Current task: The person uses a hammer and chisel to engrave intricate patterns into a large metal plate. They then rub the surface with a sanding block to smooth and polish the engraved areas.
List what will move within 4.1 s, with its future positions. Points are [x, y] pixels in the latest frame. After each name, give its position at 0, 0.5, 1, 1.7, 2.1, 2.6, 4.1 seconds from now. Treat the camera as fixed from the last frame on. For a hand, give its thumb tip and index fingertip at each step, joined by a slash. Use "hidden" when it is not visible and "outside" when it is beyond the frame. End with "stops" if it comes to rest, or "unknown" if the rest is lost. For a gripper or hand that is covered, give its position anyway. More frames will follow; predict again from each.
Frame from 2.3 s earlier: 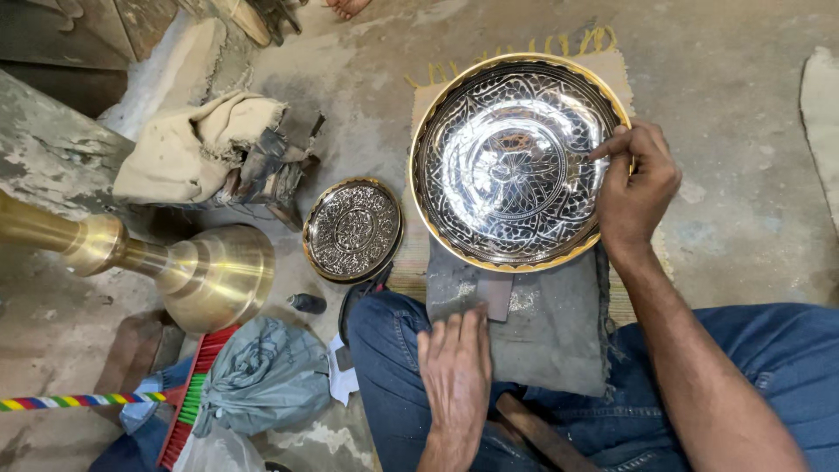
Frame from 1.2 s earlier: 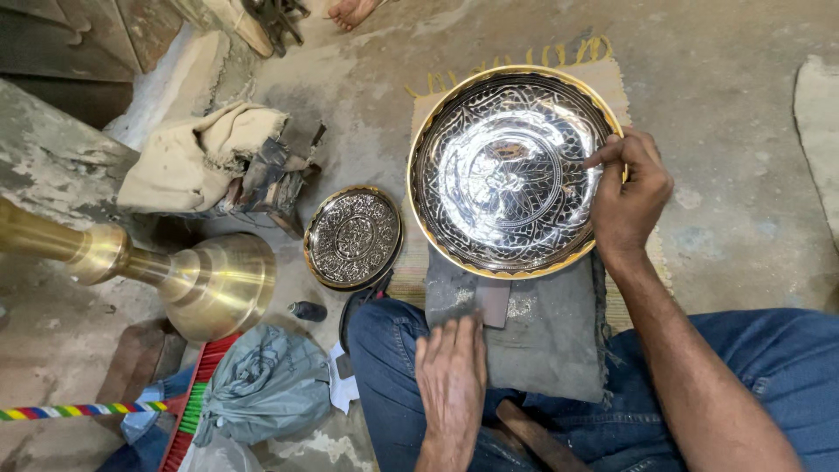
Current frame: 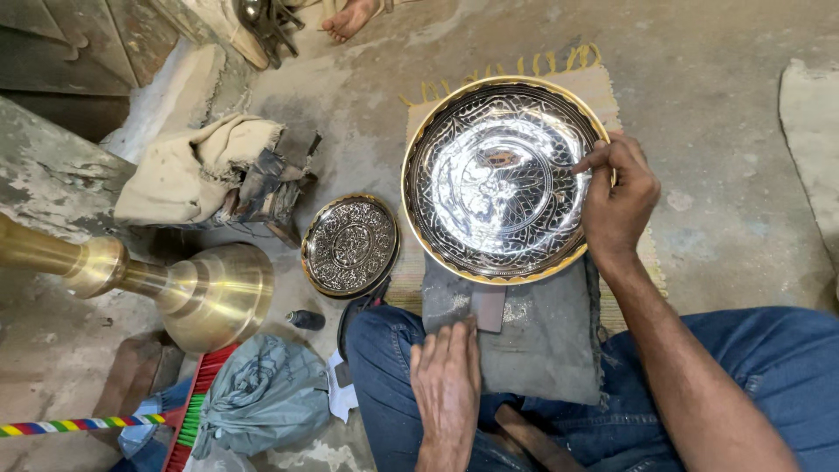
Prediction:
right hand: [604, 156]/[586, 162] [602, 150]/[584, 164] [602, 158]/[584, 165] [603, 153]/[594, 159] [602, 145]/[608, 150] stops

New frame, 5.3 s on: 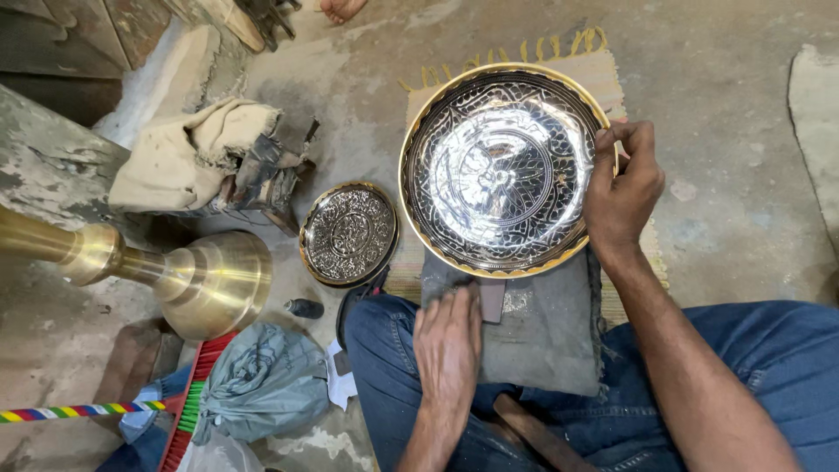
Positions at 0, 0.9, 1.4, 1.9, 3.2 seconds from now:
large engraved metal plate with gold rim: [509, 170] [507, 170] [508, 169] [508, 169] [522, 157]
small mauve sanding block: [490, 300] [490, 300] [490, 300] [490, 300] [403, 275]
left hand: [472, 310]/[468, 305] [466, 315]/[462, 311] [472, 308]/[467, 299] [471, 310]/[472, 300] [417, 300]/[384, 282]
right hand: [604, 131]/[608, 140] [606, 133]/[610, 138] [605, 134]/[609, 137] [606, 130]/[611, 135] [629, 124]/[632, 139]

